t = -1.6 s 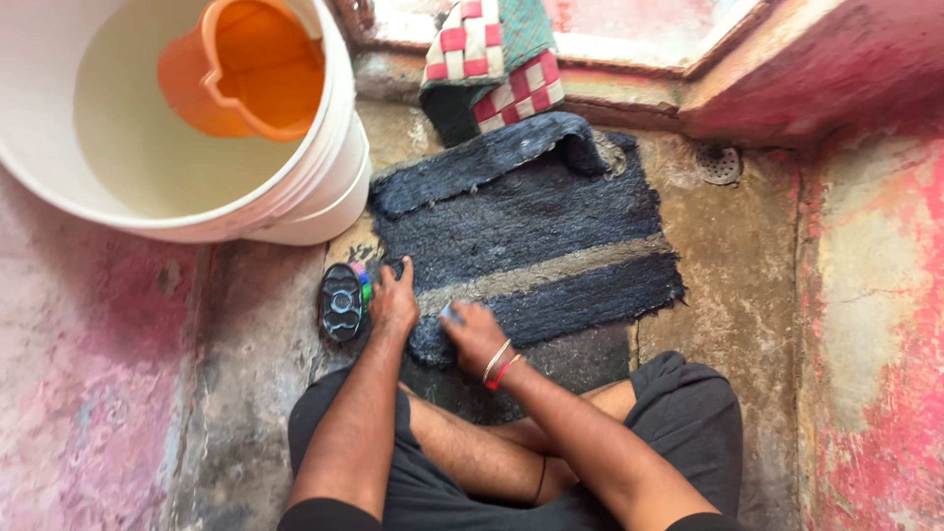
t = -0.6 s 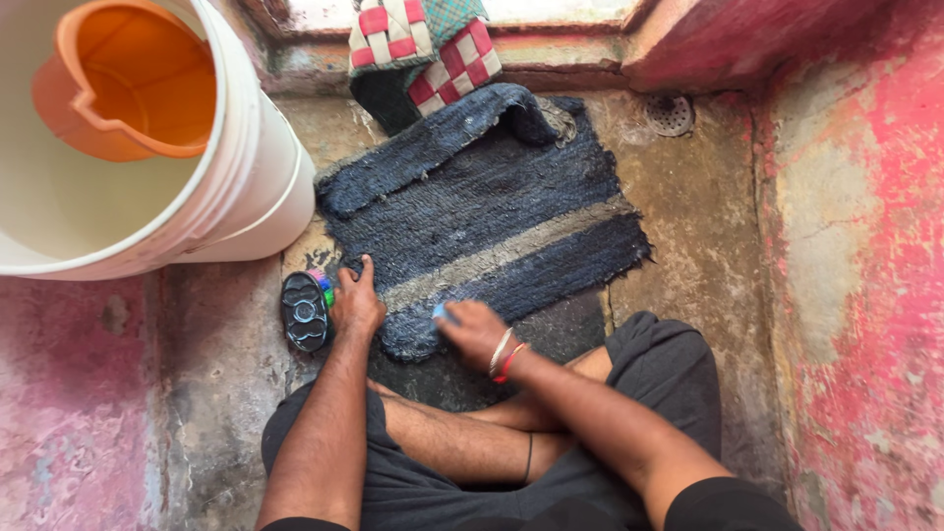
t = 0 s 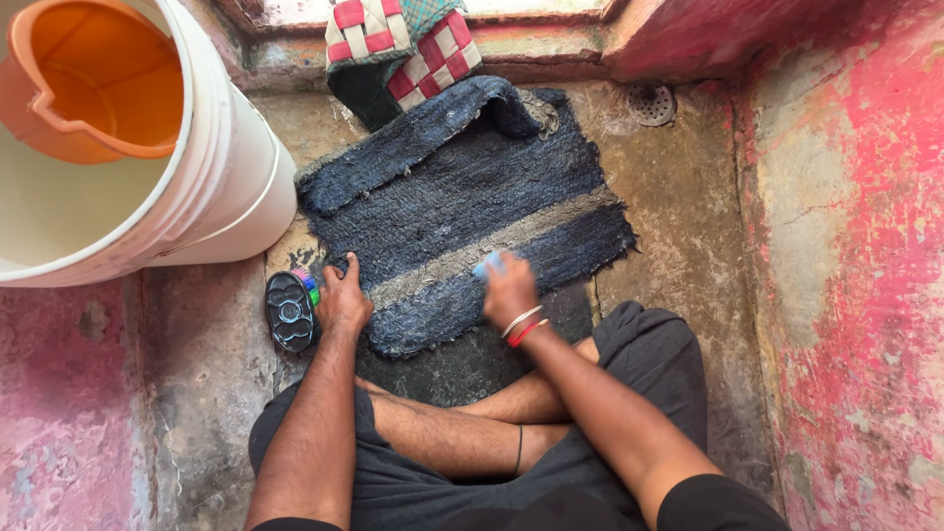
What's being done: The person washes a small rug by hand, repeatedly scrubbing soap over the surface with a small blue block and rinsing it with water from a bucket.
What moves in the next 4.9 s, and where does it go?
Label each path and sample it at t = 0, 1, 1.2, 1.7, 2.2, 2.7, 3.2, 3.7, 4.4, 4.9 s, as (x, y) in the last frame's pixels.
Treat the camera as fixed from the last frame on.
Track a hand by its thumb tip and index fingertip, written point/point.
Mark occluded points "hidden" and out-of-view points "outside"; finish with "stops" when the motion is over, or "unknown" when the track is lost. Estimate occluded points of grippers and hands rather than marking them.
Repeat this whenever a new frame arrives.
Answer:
small blue soap bar: (487, 265) (510, 269) (575, 245) (528, 263) (468, 287) (585, 196) (493, 215) (495, 231) (596, 217) (605, 227)
right hand: (493, 285)/(487, 267) (519, 288)/(496, 275) (566, 258)/(565, 234) (535, 283)/(522, 271) (480, 303)/(461, 292) (581, 206)/(589, 186) (506, 230)/(488, 224) (504, 249)/(492, 236) (598, 228)/(585, 223) (605, 241)/(595, 227)

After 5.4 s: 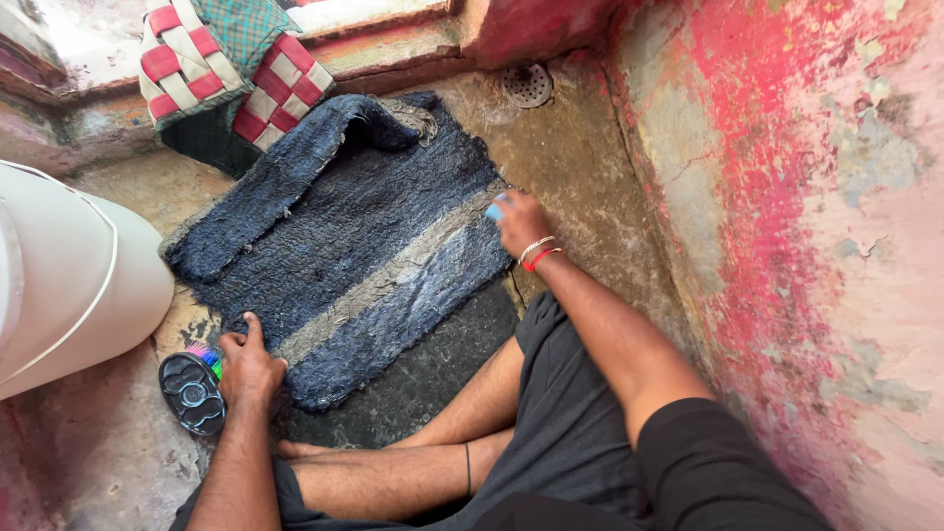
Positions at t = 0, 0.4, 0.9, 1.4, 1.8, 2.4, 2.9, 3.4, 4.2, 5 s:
small blue soap bar: (496, 209) (440, 240) (359, 261) (365, 238) (255, 352) (260, 281) (226, 342) (207, 323) (212, 311) (235, 334)
left hand: (281, 364)/(249, 312) (283, 363)/(247, 312) (276, 364)/(246, 315) (257, 340)/(235, 330) (217, 334)/(254, 337) (220, 328)/(250, 353) (216, 335)/(256, 339) (268, 359)/(260, 342) (268, 362)/(264, 344) (268, 366)/(281, 348)
right hand: (501, 224)/(490, 208) (454, 248)/(440, 238) (373, 277)/(358, 267) (365, 251)/(357, 230) (283, 361)/(253, 361) (273, 296)/(259, 296) (253, 344)/(227, 331) (238, 323)/(203, 318) (233, 322)/(202, 316) (267, 350)/(226, 343)

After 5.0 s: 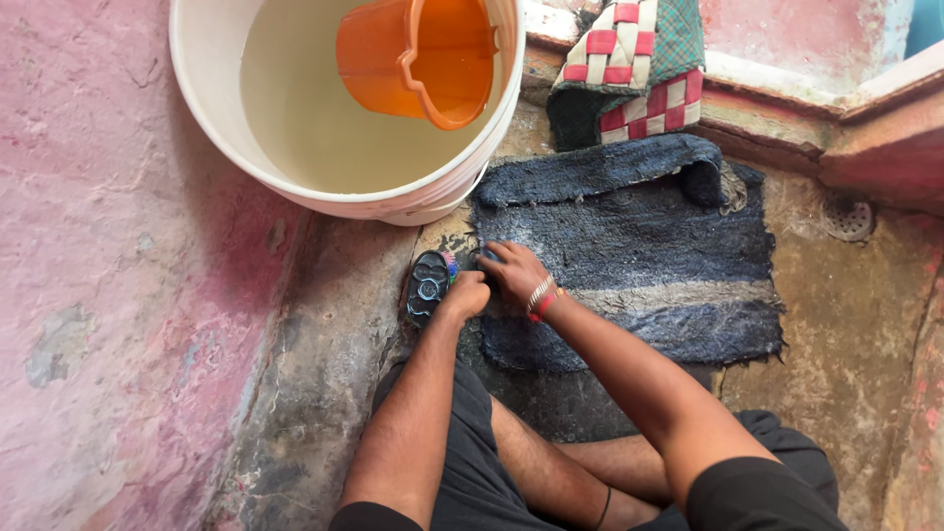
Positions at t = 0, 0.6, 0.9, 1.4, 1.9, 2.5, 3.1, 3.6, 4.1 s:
small blue soap bar: (490, 254) (546, 210) (537, 216) (547, 211) (553, 210) (604, 235) (508, 354) (553, 257) (566, 262)
left hand: (480, 293)/(491, 285) (494, 296)/(487, 255) (492, 302)/(490, 257) (485, 301)/(480, 256) (498, 312)/(484, 255) (494, 314)/(483, 256) (477, 301)/(484, 254) (478, 320)/(477, 255) (474, 321)/(475, 256)
right hand: (500, 282)/(480, 256) (550, 233)/(536, 213) (541, 238)/(529, 215) (554, 232)/(540, 208) (562, 228)/(548, 201) (606, 256)/(597, 232) (527, 371)/(502, 349) (551, 273)/(542, 259) (576, 293)/(560, 265)

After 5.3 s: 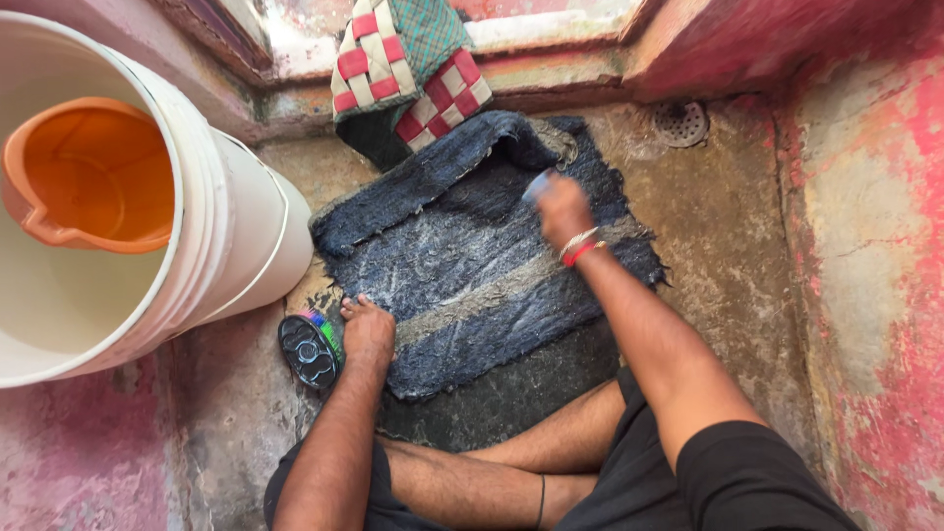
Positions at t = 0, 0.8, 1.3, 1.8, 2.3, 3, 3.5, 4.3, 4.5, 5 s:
small blue soap bar: (538, 187) (511, 191) (488, 207) (502, 193) (477, 204) (478, 198) (458, 213) (571, 170) (548, 188) (570, 212)
left hand: (383, 353)/(361, 297) (375, 328)/(365, 299) (374, 332)/(364, 299) (374, 327)/(366, 303) (375, 323)/(360, 296) (376, 324)/(360, 295) (381, 350)/(364, 299) stops
right hand: (544, 210)/(535, 191) (508, 205)/(505, 185) (485, 224)/(476, 206) (475, 223)/(474, 198) (462, 218)/(474, 190) (471, 211)/(477, 188) (442, 235)/(447, 211) (546, 186)/(560, 163) (533, 209)/(542, 182) (559, 227)/(572, 198)

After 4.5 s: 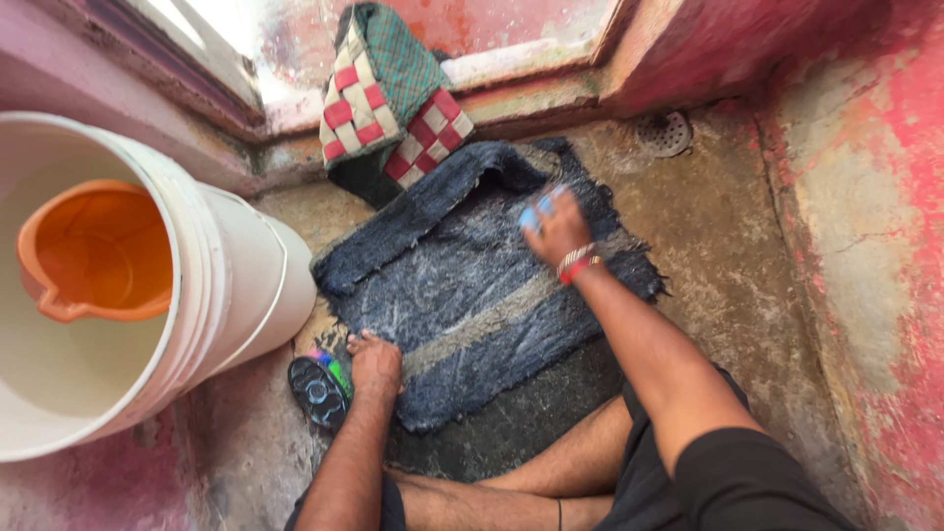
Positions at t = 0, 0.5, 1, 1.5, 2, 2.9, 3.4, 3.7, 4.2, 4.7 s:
small blue soap bar: (540, 211) (564, 233) (552, 238) (550, 229) (551, 206) (583, 293) (594, 300) (565, 332) (486, 392) (527, 332)
left hand: (391, 387)/(368, 333) (393, 387)/(370, 333) (389, 383)/(373, 337) (394, 392)/(371, 339) (390, 387)/(370, 335) (407, 391)/(370, 335) (409, 390)/(376, 345) (409, 389)/(375, 346) (404, 389)/(377, 347) (391, 376)/(391, 360)
right hand: (527, 233)/(534, 207) (555, 248)/(564, 219) (544, 262)/(551, 233) (542, 245)/(557, 215) (531, 231)/(544, 209) (572, 304)/(588, 287) (581, 311)/(603, 289) (558, 347)/(572, 322) (479, 415)/(479, 390) (515, 343)/(530, 321)

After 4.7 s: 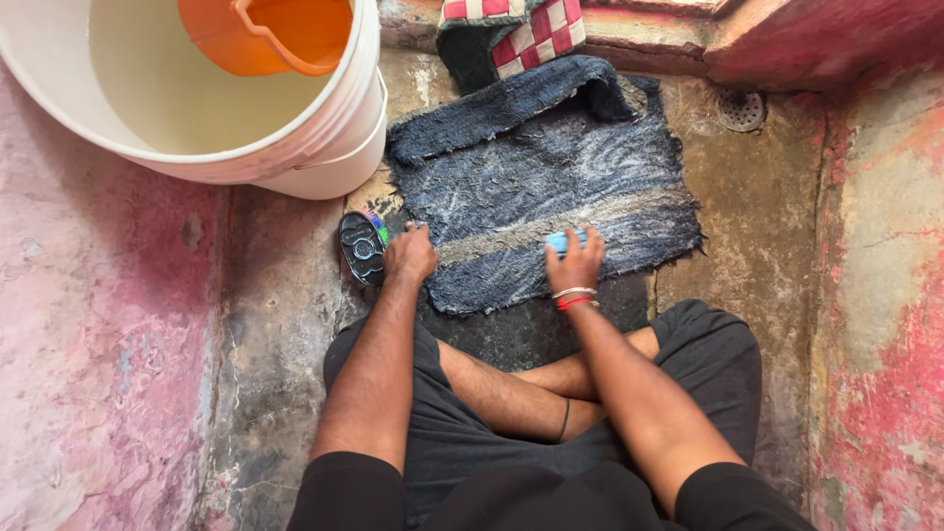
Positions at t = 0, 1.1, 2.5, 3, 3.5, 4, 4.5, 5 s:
small blue soap bar: (563, 240) (457, 235) (425, 200) (465, 192) (569, 191) (641, 161) (659, 223) (614, 251)
left hand: (423, 249)/(423, 237) (423, 210)/(413, 224) (381, 203)/(377, 212) (403, 201)/(383, 209) (417, 202)/(387, 200) (426, 208)/(389, 201) (430, 222)/(392, 209) (441, 235)/(399, 220)
right hand: (549, 248)/(568, 231) (466, 270)/(449, 251) (430, 228)/(409, 219) (461, 229)/(454, 210) (561, 206)/(572, 194) (623, 171)/(641, 152) (644, 228)/(665, 211) (609, 267)/(614, 239)

